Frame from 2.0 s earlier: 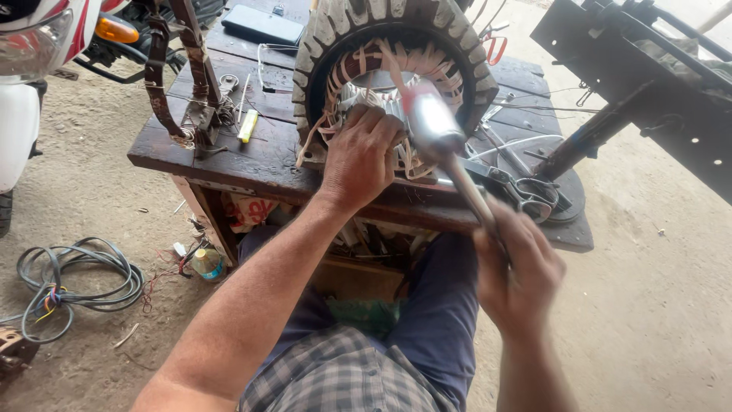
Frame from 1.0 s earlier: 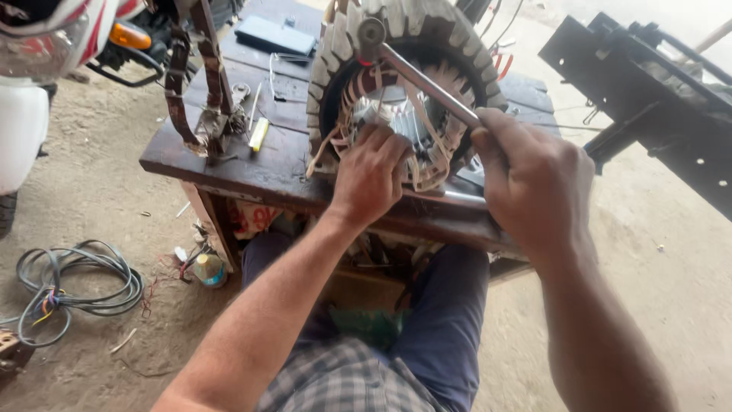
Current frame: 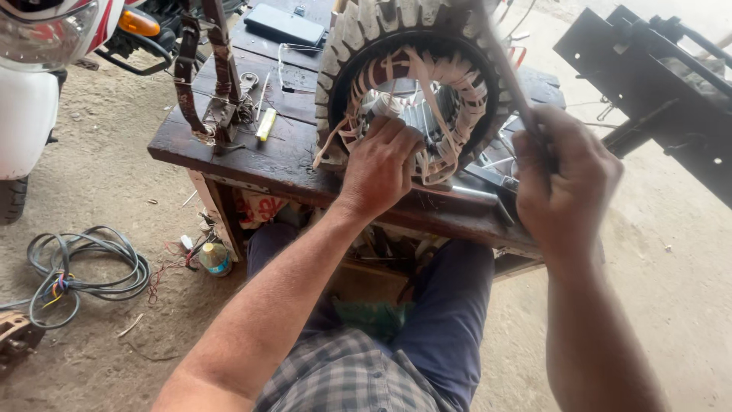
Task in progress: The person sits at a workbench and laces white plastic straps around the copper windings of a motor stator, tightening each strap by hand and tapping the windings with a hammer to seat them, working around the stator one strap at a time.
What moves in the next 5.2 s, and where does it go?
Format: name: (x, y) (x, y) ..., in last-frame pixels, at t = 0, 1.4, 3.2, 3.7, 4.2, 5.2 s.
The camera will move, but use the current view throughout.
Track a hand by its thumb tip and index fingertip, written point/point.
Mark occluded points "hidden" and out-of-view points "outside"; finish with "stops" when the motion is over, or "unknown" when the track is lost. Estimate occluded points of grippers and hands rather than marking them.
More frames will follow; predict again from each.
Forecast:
red-tipped metal hammer: (509, 74) (455, 74) (379, 157) (375, 156) (493, 224) (472, 177)
white lacing strap: (430, 101) (434, 110) hidden hidden (462, 92) (354, 114)
right hand: (519, 126)/(527, 114) (511, 111)/(513, 108) (391, 177)/(358, 205) (387, 185)/(358, 213) (471, 256)/(457, 266) (417, 88)/(411, 86)

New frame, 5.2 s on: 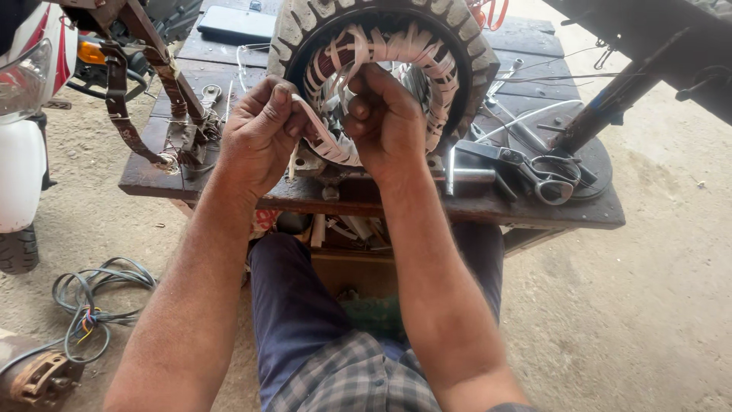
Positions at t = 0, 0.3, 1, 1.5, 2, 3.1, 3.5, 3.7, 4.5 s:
white lacing strap: (311, 117) (312, 116) (371, 54) (379, 45) (403, 114) (431, 114) (429, 126) (421, 151) (407, 156)
left hand: (279, 91)/(293, 97) (280, 91)/(295, 96) (287, 94)/(296, 100) (318, 101)/(323, 118) (331, 84)/(343, 106) (367, 57)/(314, 4) (358, 53)/(336, 33) (357, 54)/(336, 31) (356, 52)/(339, 27)
right hand: (377, 73)/(371, 72) (368, 64)/(371, 73) (357, 74)/(359, 72) (394, 76)/(383, 82) (415, 200)/(421, 203) (492, 197)/(464, 204) (513, 237)/(473, 244) (487, 250)/(458, 258) (463, 263)/(436, 282)

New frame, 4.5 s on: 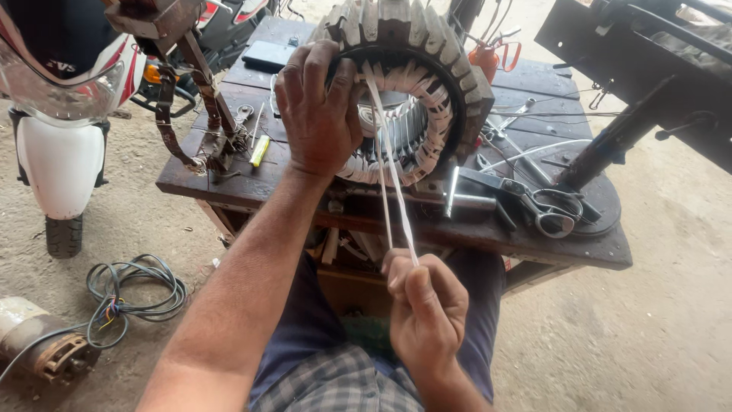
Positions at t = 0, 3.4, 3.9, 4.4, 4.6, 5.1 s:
red-tipped metal hammer: (452, 188) (399, 123) (399, 181) (409, 132) (387, 198) (496, 177)
white lacing strap: (393, 172) hidden hidden (402, 101) (383, 137) (373, 140)
right hand: (431, 270)/(407, 286) (461, 137)/(464, 140) (471, 161)/(481, 163) (482, 140)/(492, 147) (465, 212)/(467, 209) (525, 214)/(534, 217)

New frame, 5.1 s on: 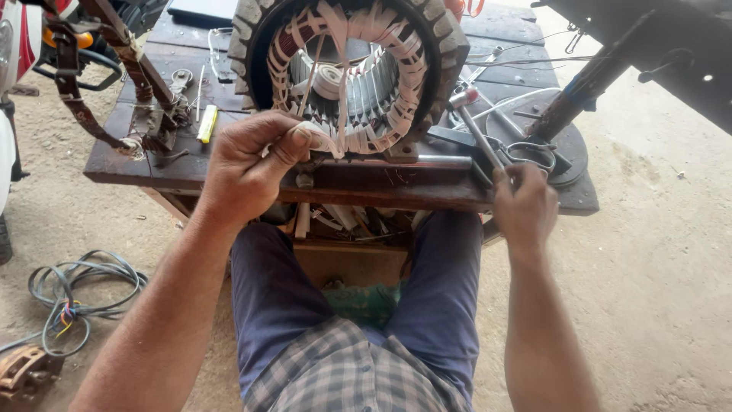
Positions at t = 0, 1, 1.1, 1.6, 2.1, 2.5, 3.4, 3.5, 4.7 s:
red-tipped metal hammer: (479, 135) (526, 145) stops
left hand: (307, 136)/(315, 139) (324, 166)/(324, 170) (321, 165)/(324, 165) (334, 161)/(334, 164) (340, 157)/(341, 163) (349, 159)/(347, 163) (351, 161)/(348, 162) (351, 161)/(348, 163) (336, 165)/(342, 165)
right hand: (502, 170)/(510, 173) (449, 93)/(455, 79) (445, 83)/(447, 74) (429, 93)/(431, 61) (460, 14)/(484, 10) outside/(465, 2) unknown

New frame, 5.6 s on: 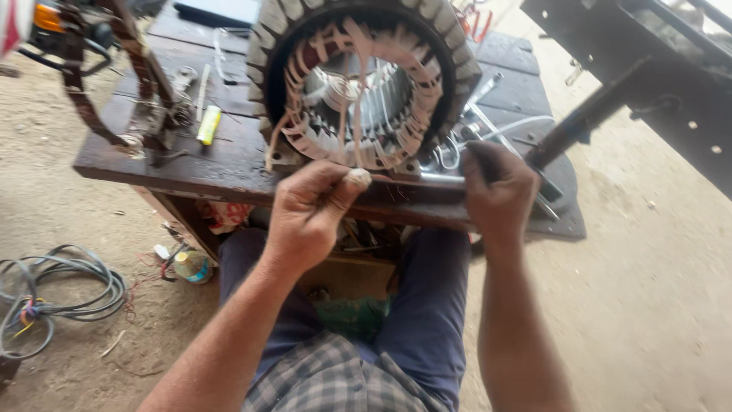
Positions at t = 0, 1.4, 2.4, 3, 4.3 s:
white lacing strap: (358, 124) (327, 106) (338, 112) (358, 68) (415, 136)
left hand: (357, 183)/(362, 181) (285, 153)/(301, 162) (297, 155)/(313, 164) (304, 155)/(317, 167) (358, 99)/(397, 52)
right hand: (467, 152)/(471, 146) (354, 62)/(364, 57) (363, 60)/(367, 65) (366, 69)/(363, 85) (432, 203)/(421, 205)

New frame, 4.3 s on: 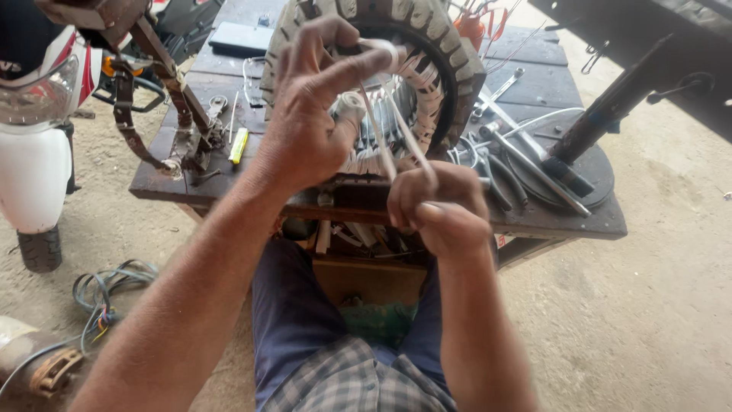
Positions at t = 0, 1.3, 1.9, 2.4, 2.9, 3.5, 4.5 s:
red-tipped metal hammer: (532, 167) (532, 167) (532, 167) (532, 167) (514, 152) (516, 156) (410, 201)
white lacing strap: (412, 140) (433, 152) (443, 164) (469, 108) (417, 86) (423, 86) hidden
left hand: (360, 110)/(388, 63) (359, 71)/(341, 59) (353, 63)/(335, 55) (415, 37)/(407, 47) (406, 74)/(391, 48) (413, 70)/(400, 47) unknown
right hand: (429, 203)/(421, 206) (512, 259)/(490, 293) (536, 265)/(501, 310) (579, 161)/(562, 148) (523, 176)/(542, 179) (522, 169)/(535, 174) (432, 170)/(433, 164)

